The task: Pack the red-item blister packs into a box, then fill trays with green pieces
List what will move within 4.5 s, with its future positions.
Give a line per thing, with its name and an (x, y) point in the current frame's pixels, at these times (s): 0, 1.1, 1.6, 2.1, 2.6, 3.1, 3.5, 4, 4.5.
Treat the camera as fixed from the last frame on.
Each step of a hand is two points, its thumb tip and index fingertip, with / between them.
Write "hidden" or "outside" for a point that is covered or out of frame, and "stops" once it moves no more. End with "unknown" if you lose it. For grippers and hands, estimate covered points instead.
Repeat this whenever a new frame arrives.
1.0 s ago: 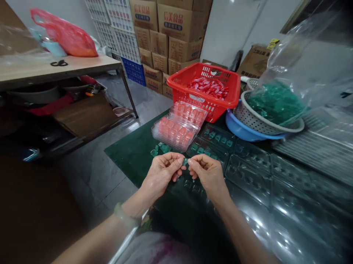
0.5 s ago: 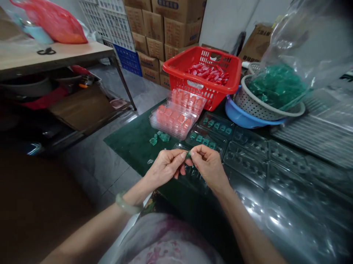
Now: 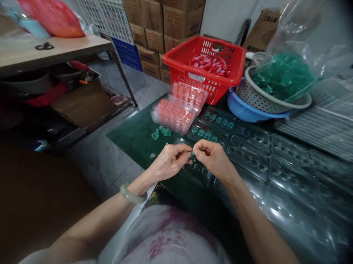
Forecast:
small green plastic piece: (192, 154) (204, 160) (222, 142) stops
small green plastic piece: (156, 135) (156, 135) (155, 133) (154, 131) (164, 144) (192, 172) (179, 159) hidden hidden
left hand: (192, 155)/(195, 159) (206, 158)/(207, 156) (167, 136)/(165, 133) (155, 136)/(156, 130) (163, 140)/(165, 139) (196, 165)/(193, 174) (155, 155)/(156, 159) (162, 148)/(166, 142) (156, 136)/(159, 130)
right hand: (194, 151)/(195, 155) (211, 161)/(209, 156) (223, 142)/(220, 139) (221, 145)/(220, 140) (218, 144)/(217, 136) (195, 177)/(192, 166) (179, 162)/(179, 158) (172, 157)/(174, 156) (175, 155)/(175, 148)

